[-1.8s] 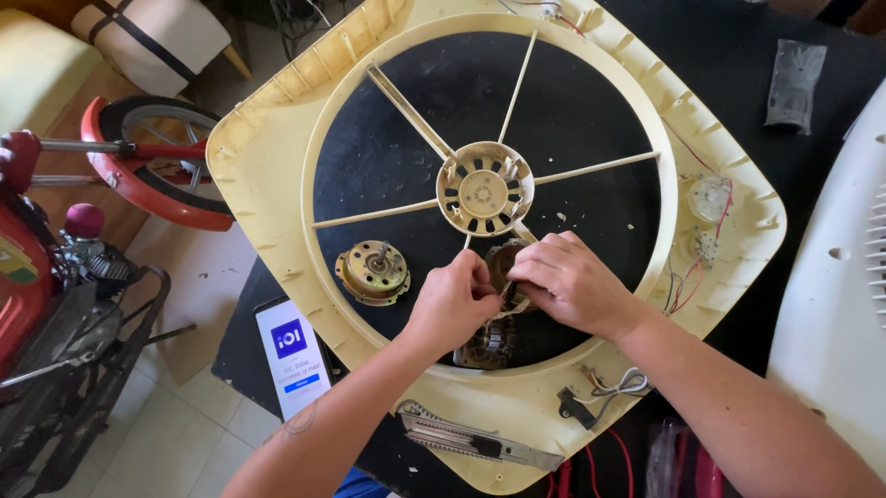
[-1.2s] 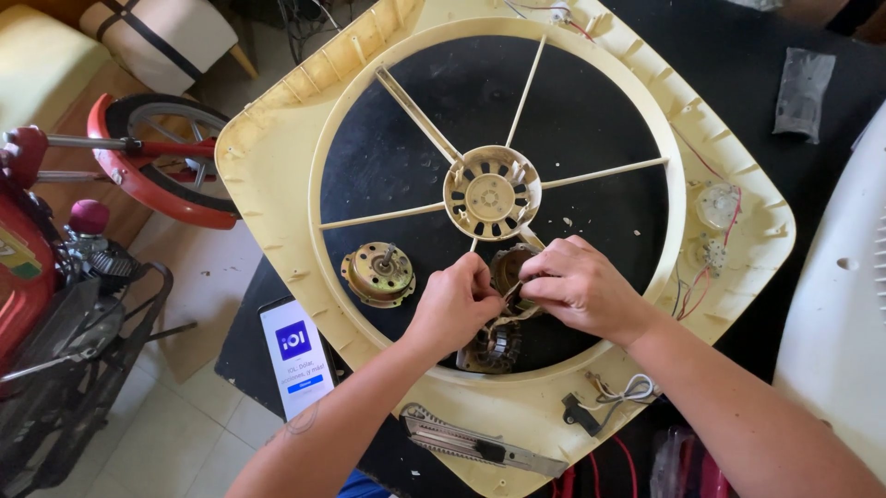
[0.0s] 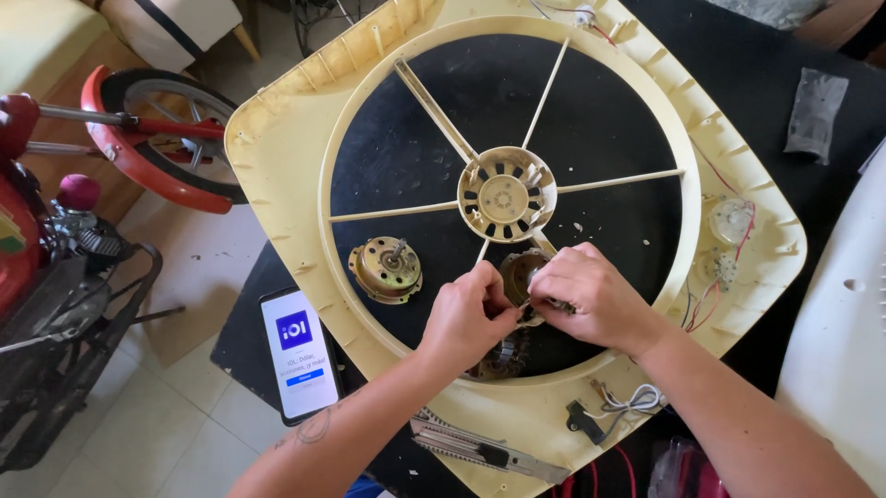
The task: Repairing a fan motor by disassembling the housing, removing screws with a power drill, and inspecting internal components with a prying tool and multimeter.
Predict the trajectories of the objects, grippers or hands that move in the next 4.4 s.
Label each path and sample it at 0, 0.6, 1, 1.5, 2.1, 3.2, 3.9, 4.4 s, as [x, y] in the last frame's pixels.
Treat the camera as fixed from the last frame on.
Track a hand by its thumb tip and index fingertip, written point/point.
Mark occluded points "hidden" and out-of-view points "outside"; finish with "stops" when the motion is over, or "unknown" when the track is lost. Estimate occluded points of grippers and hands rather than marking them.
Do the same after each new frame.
metal utility knife: [485, 451] [485, 451] [485, 451] [521, 455] [473, 363] [488, 347] stops
left hand: [514, 315]/[499, 303] [510, 325]/[504, 309] [497, 335]/[511, 340] [506, 438]/[495, 439] [469, 380]/[470, 354] [483, 373]/[476, 327] [480, 375]/[476, 333] [479, 370]/[476, 337]

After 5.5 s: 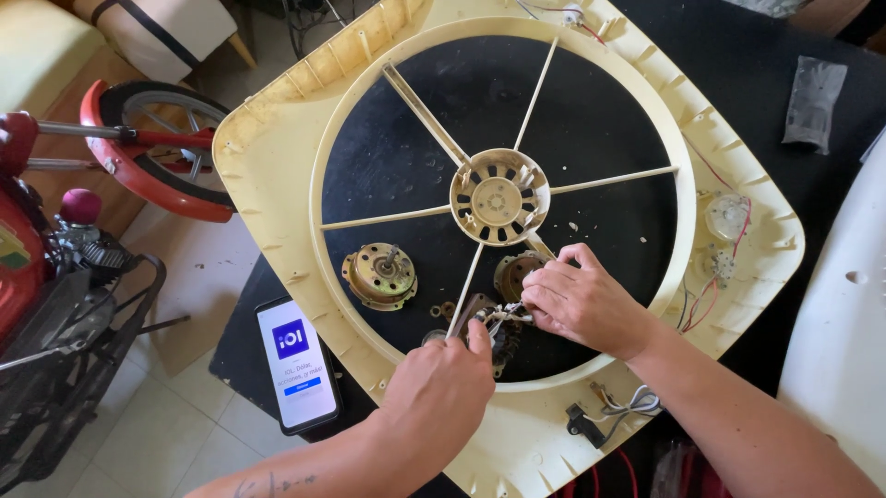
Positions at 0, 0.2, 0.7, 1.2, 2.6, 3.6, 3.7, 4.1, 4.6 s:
metal utility knife: [491, 332] [492, 330] [472, 331] [474, 328] hidden [470, 325] [469, 323] [468, 332] [479, 329]
left hand: [452, 371]/[477, 320] [455, 369]/[477, 319] [458, 345]/[447, 345] [460, 333]/[444, 341] [471, 343]/[462, 335] [453, 340]/[445, 339] [454, 338]/[442, 341] [459, 338]/[440, 342] [471, 336]/[451, 342]

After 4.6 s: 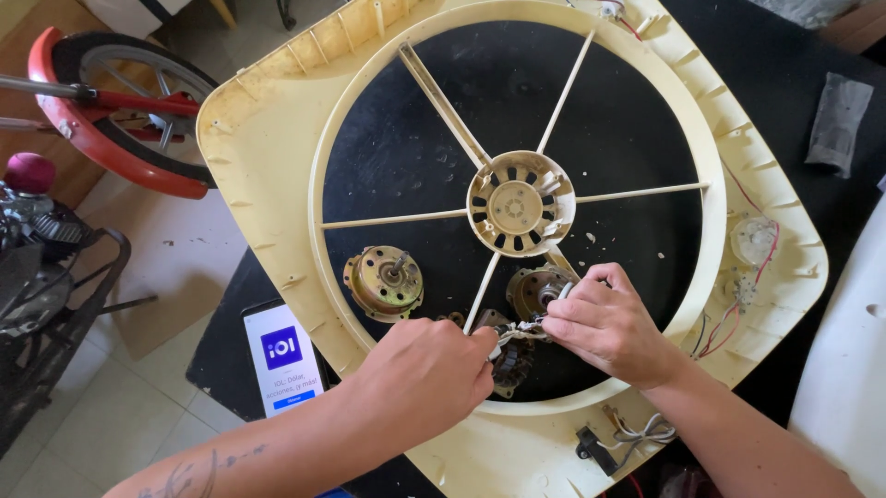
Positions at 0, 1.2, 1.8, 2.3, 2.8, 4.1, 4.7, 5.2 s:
metal utility knife: [496, 349] [514, 328] [510, 336] [517, 331] [494, 335] [487, 353] [494, 357] [470, 347]
motor stator with wires: [508, 358] [518, 360] [517, 359] [522, 352] [507, 360] [500, 343] [495, 342] [508, 358]
left hand: [488, 356]/[464, 360] [473, 357]/[478, 346] [465, 370]/[491, 324] [469, 377]/[490, 334] [449, 363]/[470, 320] [476, 379]/[494, 333] [487, 384]/[501, 338] [462, 377]/[470, 353]

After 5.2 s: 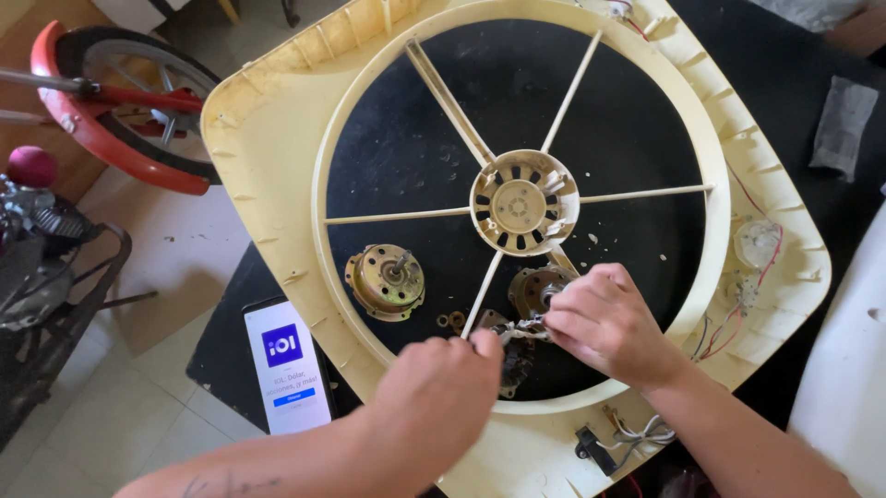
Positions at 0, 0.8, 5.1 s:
metal utility knife: [473, 346] [526, 297] hidden
left hand: [465, 376]/[474, 352] [520, 325]/[512, 295] unknown

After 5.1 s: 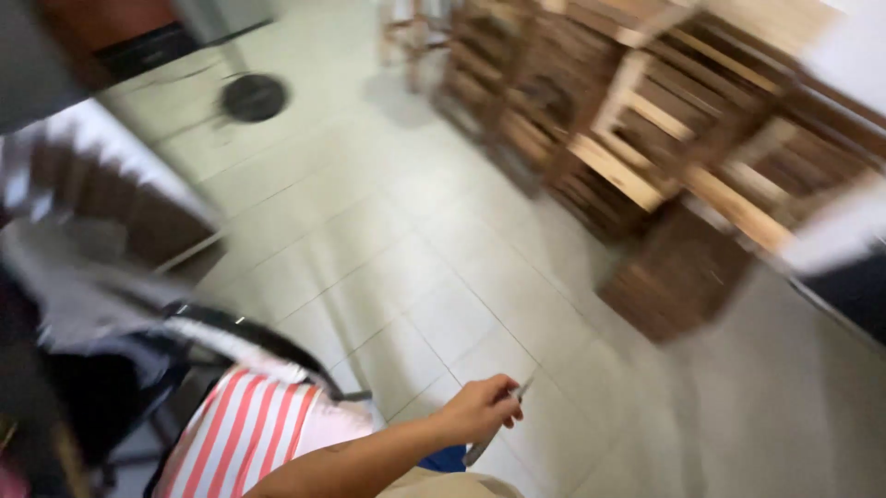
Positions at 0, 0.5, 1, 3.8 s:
metal utility knife: [496, 423] [375, 226] [320, 113] hidden
left hand: [513, 405]/[520, 401] [368, 205]/[380, 217] [308, 103]/[322, 111] unknown

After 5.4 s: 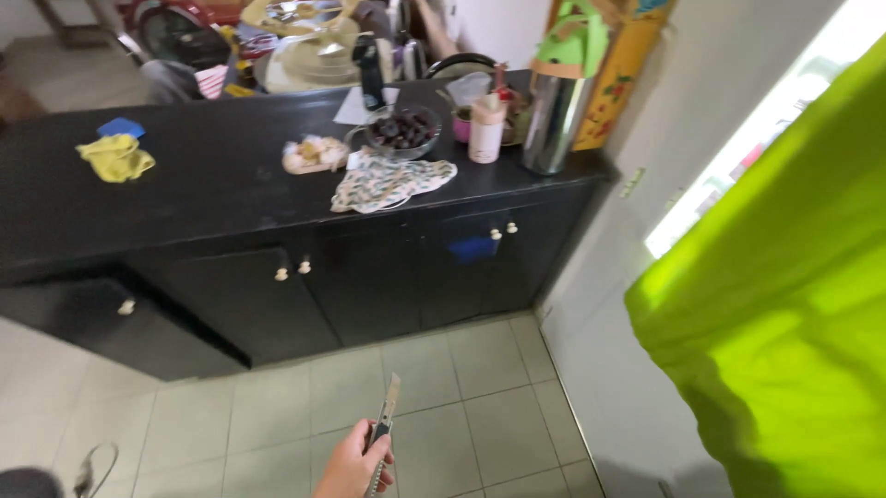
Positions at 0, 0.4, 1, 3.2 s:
metal utility knife: [381, 434] [358, 454] outside hidden
left hand: [386, 434]/[388, 441] [362, 456]/[365, 459] outside unknown

